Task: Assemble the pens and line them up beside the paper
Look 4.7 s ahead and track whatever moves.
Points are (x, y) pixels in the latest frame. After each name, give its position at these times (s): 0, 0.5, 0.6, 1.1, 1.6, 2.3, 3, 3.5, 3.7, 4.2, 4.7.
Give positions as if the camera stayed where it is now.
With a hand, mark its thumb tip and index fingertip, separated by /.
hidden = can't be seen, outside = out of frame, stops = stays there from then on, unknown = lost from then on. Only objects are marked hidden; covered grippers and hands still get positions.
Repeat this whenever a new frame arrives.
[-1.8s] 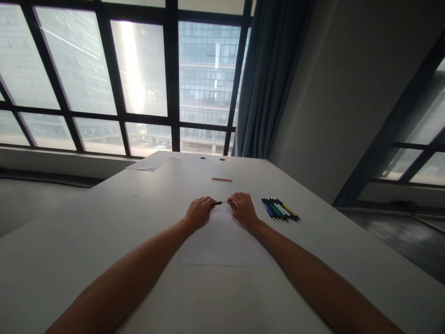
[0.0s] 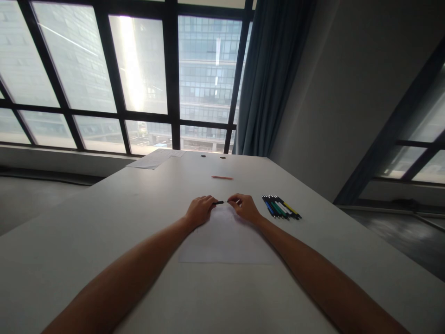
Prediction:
black pen: (216, 203) (217, 203) (218, 204) (220, 204) (222, 205) (222, 193) (234, 204) (234, 206) (232, 207) (234, 205) (243, 195)
right hand: (229, 201)/(227, 202) (226, 202)/(225, 206) (225, 202)/(224, 206) (226, 206)/(226, 205) (226, 204)/(227, 209) (236, 191)/(237, 193) (221, 210)/(230, 208) (217, 218)/(231, 214) (216, 220)/(230, 214) (218, 218)/(230, 212) (232, 191)/(233, 196)

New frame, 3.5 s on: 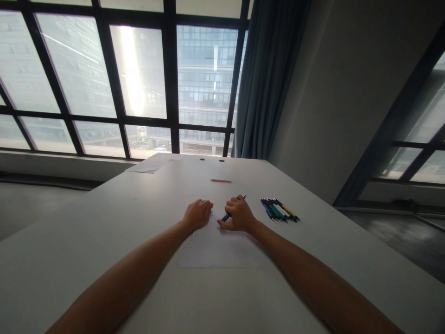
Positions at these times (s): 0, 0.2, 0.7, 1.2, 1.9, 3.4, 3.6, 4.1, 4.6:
black pen: (232, 210) (231, 211) (232, 209) (241, 198) (241, 204) (226, 202) (227, 202) (289, 195) (291, 209)
left hand: (211, 206)/(211, 210) (211, 206)/(211, 210) (211, 206)/(211, 210) (213, 211)/(214, 214) (213, 212)/(214, 214) (222, 220)/(224, 212) (221, 217)/(225, 209) (217, 211)/(217, 214) (216, 210)/(216, 215)
right hand: (215, 222)/(229, 217) (215, 224)/(229, 217) (216, 222)/(229, 215) (230, 195)/(232, 199) (230, 207)/(232, 209) (227, 200)/(225, 194) (229, 196)/(227, 193) (285, 196)/(284, 192) (287, 201)/(290, 203)

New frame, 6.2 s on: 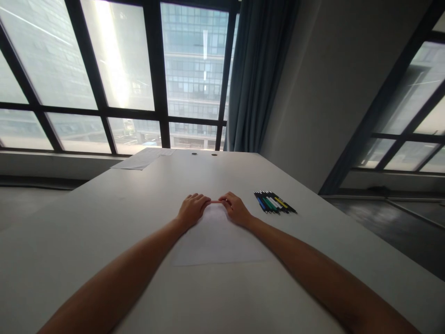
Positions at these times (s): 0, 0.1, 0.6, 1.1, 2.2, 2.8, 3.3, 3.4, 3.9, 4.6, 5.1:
pink pen: (216, 201) (217, 201) (221, 204) (223, 207) (220, 204) (208, 201) (208, 204) (211, 206) (214, 210) (212, 200) (202, 201)
left hand: (210, 202)/(210, 201) (209, 201)/(209, 201) (210, 198)/(207, 197) (217, 200)/(218, 201) (210, 197)/(210, 197) (207, 190)/(206, 190) (208, 198)/(212, 192) (209, 201)/(214, 195) (211, 203)/(215, 200) (201, 189)/(204, 194) (206, 194)/(209, 190)
right hand: (223, 200)/(218, 202) (222, 200)/(220, 201) (225, 199)/(221, 200) (222, 203)/(218, 203) (229, 194)/(229, 204) (219, 205)/(219, 205) (227, 197)/(223, 199) (225, 198)/(223, 203) (221, 203)/(222, 209) (222, 200)/(220, 201) (224, 200)/(221, 199)

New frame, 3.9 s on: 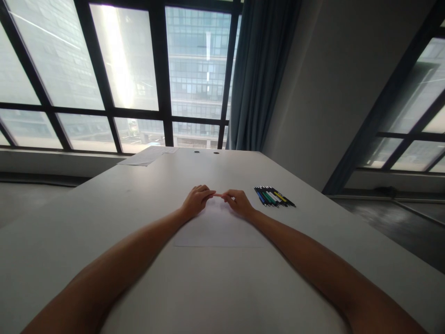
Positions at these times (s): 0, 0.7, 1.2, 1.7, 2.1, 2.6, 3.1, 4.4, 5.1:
pink pen: (215, 195) (213, 185) (203, 187) (211, 196) (211, 195) (210, 195) (210, 196) (206, 198) (204, 200)
left hand: (212, 195)/(217, 192) (204, 182)/(206, 187) (208, 186)/(211, 183) (214, 195)/(214, 194) (215, 196)/(213, 197) (214, 195)/(211, 196) (214, 195)/(211, 197) (216, 198)/(214, 198) (216, 201)/(214, 198)
right hand: (222, 195)/(223, 201) (223, 192)/(221, 194) (225, 191)/(222, 191) (223, 195)/(222, 202) (221, 194)/(222, 199) (222, 193)/(222, 196) (223, 194)/(222, 196) (218, 198)/(218, 198) (236, 192)/(231, 193)

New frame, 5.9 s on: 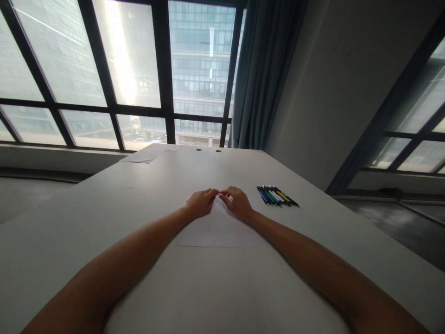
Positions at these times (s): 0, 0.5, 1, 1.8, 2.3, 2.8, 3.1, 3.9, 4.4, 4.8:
pink pen: (203, 197) (198, 198) (197, 199) (198, 198) (197, 198) (197, 197) (197, 197) (189, 197) (197, 201) (199, 203)
thin ink refill: hidden (220, 196) hidden hidden hidden hidden (220, 197) (229, 191) (227, 198) (227, 197)
left hand: (215, 197)/(219, 194) (216, 198)/(215, 198) (216, 198)/(217, 196) (217, 199)/(216, 200) (215, 199)/(218, 197) (216, 198)/(218, 197) (217, 198)/(216, 199) (207, 191)/(206, 192) (206, 201)/(217, 195) (196, 189)/(204, 185)
right hand: (220, 196)/(219, 196) (225, 197)/(224, 196) (223, 198)/(222, 198) (222, 198)/(222, 199) (233, 195)/(234, 195) (226, 198)/(223, 195) (224, 195)/(223, 198) (233, 193)/(233, 194) (233, 195)/(232, 195) (245, 187)/(239, 185)

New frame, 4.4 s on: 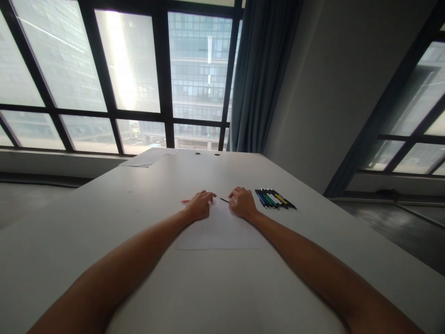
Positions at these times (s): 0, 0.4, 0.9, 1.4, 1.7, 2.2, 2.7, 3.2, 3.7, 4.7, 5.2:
pink pen: (197, 204) (199, 207) (196, 206) (198, 198) (197, 197) (199, 196) (203, 195) (201, 197) stops
thin ink refill: (227, 201) (227, 200) (226, 201) (228, 194) (228, 194) (219, 195) (221, 193) (219, 195) hidden hidden hidden
pink pen tip: hidden (234, 196) hidden hidden hidden hidden hidden hidden hidden (229, 194) (221, 195)
left hand: (205, 205)/(217, 198) (195, 193)/(204, 188) (210, 209)/(211, 209) (208, 196)/(209, 196) (207, 194)/(208, 194) (210, 196)/(212, 196) (215, 195)/(217, 193) (213, 196)/(215, 196) stops
right hand: (232, 198)/(231, 198) (244, 191)/(238, 189) (229, 202)/(228, 203) (233, 195)/(230, 197) (233, 194)/(231, 196) (226, 196)/(220, 192) (229, 195)/(229, 197) (225, 193)/(224, 196) (222, 196)/(222, 199) (230, 194)/(227, 195) (223, 196)/(221, 197)

